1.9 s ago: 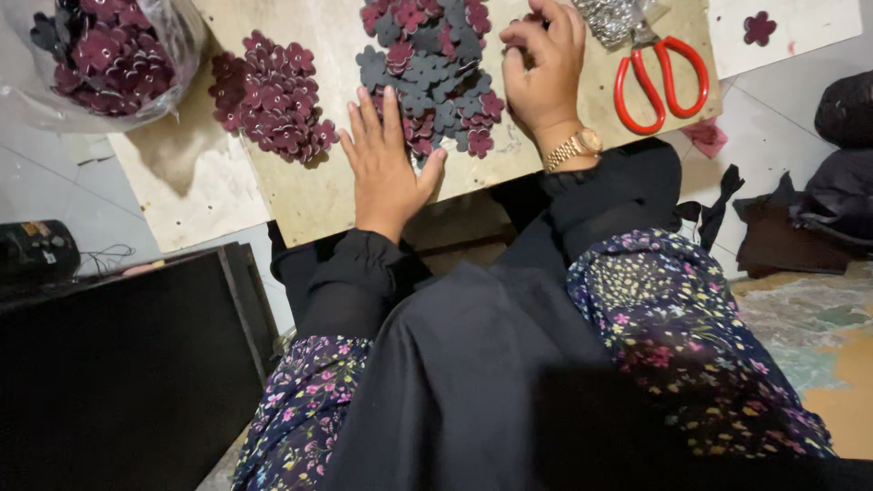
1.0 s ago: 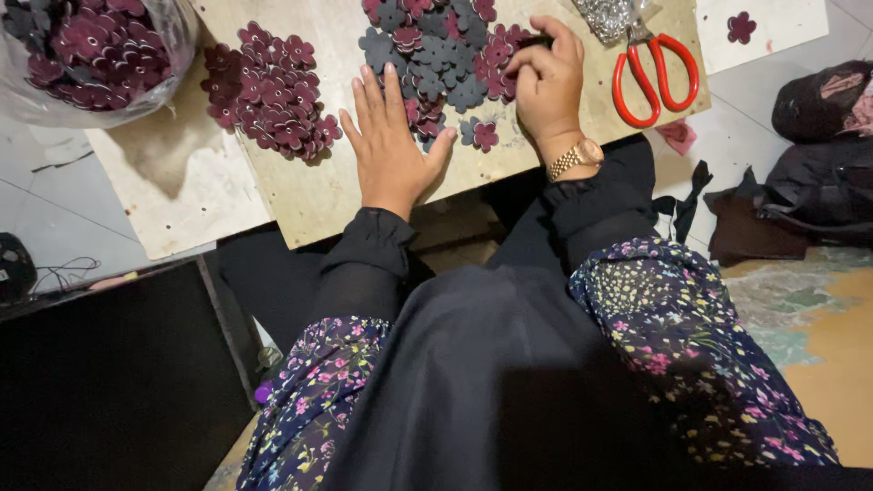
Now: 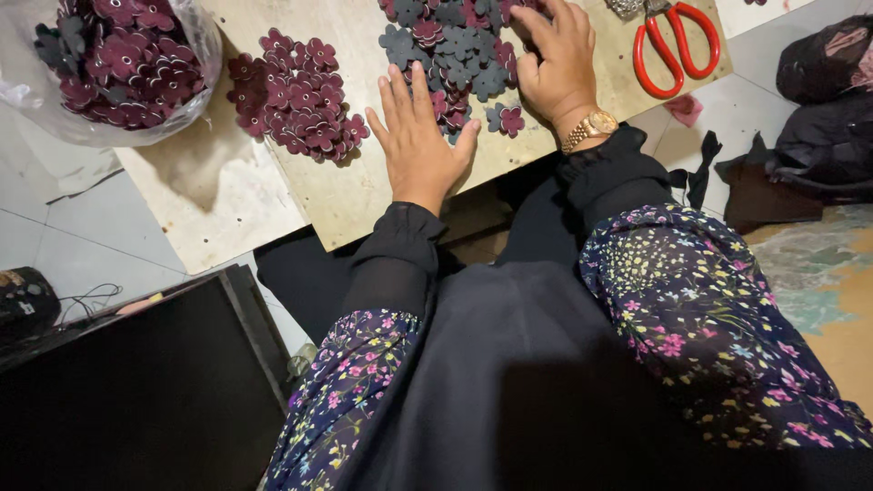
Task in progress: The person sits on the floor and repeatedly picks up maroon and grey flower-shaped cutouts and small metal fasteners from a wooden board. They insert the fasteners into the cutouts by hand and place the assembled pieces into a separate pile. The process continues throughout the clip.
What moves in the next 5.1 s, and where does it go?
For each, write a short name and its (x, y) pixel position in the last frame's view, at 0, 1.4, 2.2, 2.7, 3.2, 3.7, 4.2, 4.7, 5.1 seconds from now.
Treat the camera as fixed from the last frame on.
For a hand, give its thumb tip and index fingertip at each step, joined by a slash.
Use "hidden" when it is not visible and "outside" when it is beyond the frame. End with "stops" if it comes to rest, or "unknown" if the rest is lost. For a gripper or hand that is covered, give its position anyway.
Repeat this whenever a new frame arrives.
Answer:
handful of maroon and grey flower cutouts: (516, 35) (545, 20) (529, 47) (494, 69) (489, 58) (507, 36) (510, 34) (462, 55) (467, 63)
left hand: (475, 124)/(412, 64) (463, 120)/(401, 64) (453, 120)/(393, 64) (449, 123)/(409, 74) (448, 124)/(404, 79) (452, 123)/(383, 69) (451, 123)/(391, 68) (439, 128)/(381, 73) (432, 129)/(373, 75)
right hand: (529, 55)/(516, 11) (555, 8)/(555, 2) (502, 41)/(513, 10) (466, 89)/(472, 72) (471, 78)/(472, 39) (491, 44)/outside (501, 35)/(508, 25) (443, 81)/(458, 30) (460, 72)/(463, 46)

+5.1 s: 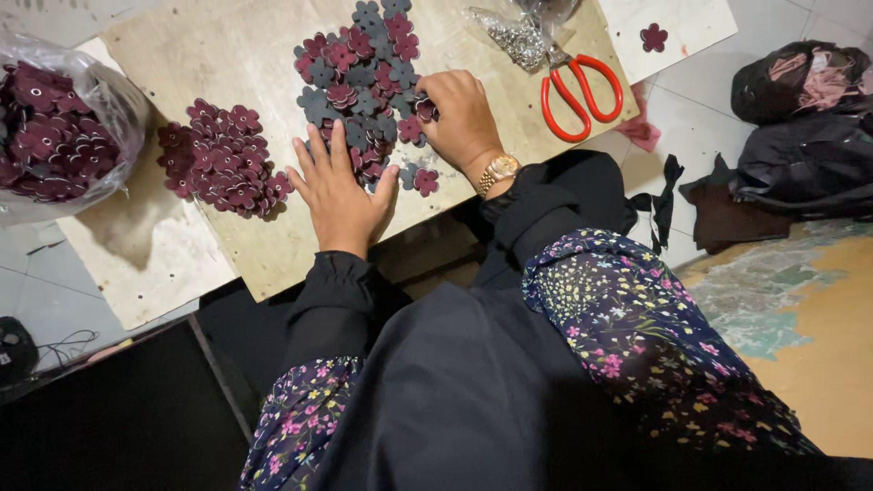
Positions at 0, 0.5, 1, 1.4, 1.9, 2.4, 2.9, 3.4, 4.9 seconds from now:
handful of maroon and grey flower cutouts: (426, 106) (461, 68) (463, 91) (457, 98) (489, 78) (453, 110) (444, 115) (452, 106) (455, 93)
right hand: (420, 115)/(420, 92) (454, 68)/(463, 46) (488, 74)/(490, 46) (453, 114)/(464, 71) (481, 85)/(490, 65) (478, 101)/(473, 73) (414, 132)/(456, 93) (457, 101)/(460, 85) (441, 68)/(456, 50)

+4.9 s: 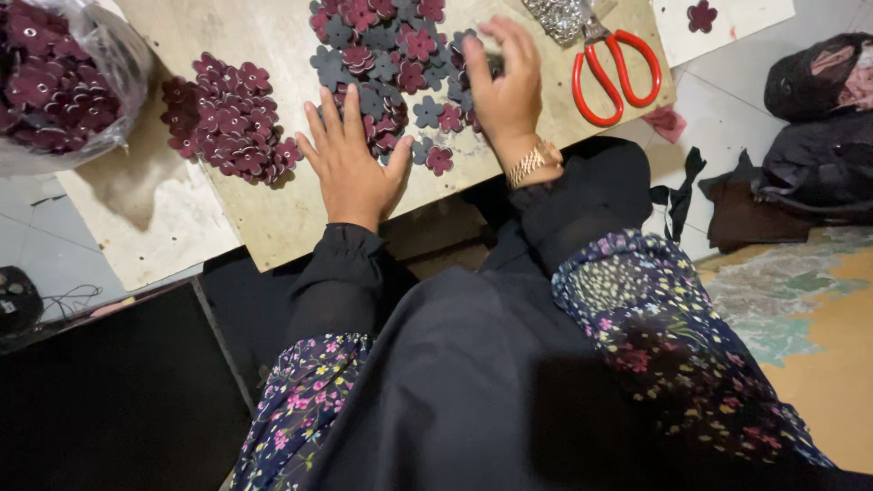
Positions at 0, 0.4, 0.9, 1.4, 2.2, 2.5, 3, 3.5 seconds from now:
pile of maroon and grey flower cutouts: (381, 60) (381, 60) (390, 83) (413, 51) (403, 37) stops
handful of maroon and grey flower cutouts: (476, 65) (446, 73) (477, 57) (475, 40) (472, 34) (467, 40) hidden hidden
left hand: (409, 139)/(348, 87) (412, 138)/(354, 85) (421, 136)/(365, 82) (431, 119)/(385, 65) (457, 122)/(376, 57) (455, 125)/(379, 60) stops
right hand: (463, 38)/(480, 19) (438, 83)/(446, 61) (466, 62)/(499, 16) (452, 51)/(487, 2) (449, 30)/(469, 7) (441, 38)/(468, 5) (504, 10)/outside (441, 52)/outside

